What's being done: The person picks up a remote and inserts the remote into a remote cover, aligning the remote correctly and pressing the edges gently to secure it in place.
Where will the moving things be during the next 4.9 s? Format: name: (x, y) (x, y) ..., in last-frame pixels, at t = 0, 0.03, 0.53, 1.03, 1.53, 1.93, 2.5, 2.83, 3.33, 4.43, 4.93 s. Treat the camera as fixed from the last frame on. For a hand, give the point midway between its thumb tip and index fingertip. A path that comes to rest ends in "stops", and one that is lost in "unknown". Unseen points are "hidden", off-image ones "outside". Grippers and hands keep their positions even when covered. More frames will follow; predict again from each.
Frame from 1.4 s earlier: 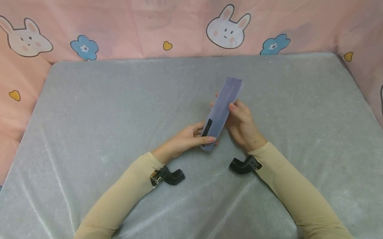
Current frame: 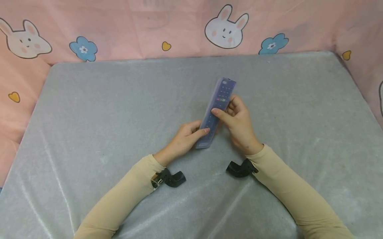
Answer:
remote in translucent purple cover: (216, 113) (216, 113) (210, 119) (208, 124) (204, 130) (200, 130) (202, 133) (202, 133) (202, 133) (209, 138) (209, 138)
left hand: (216, 127) (216, 128) (215, 127) (205, 119) (198, 112) (191, 107) (185, 104) (188, 104) (191, 106) (205, 115) (207, 116)
right hand: (220, 104) (220, 104) (214, 110) (210, 115) (203, 122) (201, 120) (201, 123) (201, 120) (202, 121) (219, 108) (220, 108)

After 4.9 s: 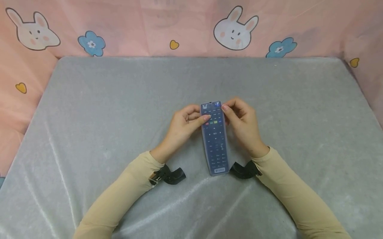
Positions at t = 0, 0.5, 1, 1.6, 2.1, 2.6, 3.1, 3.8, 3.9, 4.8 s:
remote in translucent purple cover: (215, 139) (214, 139) (210, 138) (207, 135) (204, 131) (209, 135) (206, 124) (202, 117) stops
left hand: (213, 116) (211, 117) (203, 107) (202, 108) (198, 105) (200, 110) (203, 115) (203, 115) (205, 117) (203, 120)
right hand: (227, 109) (230, 108) (218, 113) (211, 123) (210, 135) (214, 137) (214, 130) stops

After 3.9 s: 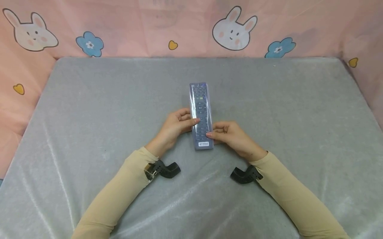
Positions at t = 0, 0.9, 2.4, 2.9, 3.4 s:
left hand: (204, 117) (202, 121) (199, 125) (199, 127) (198, 128)

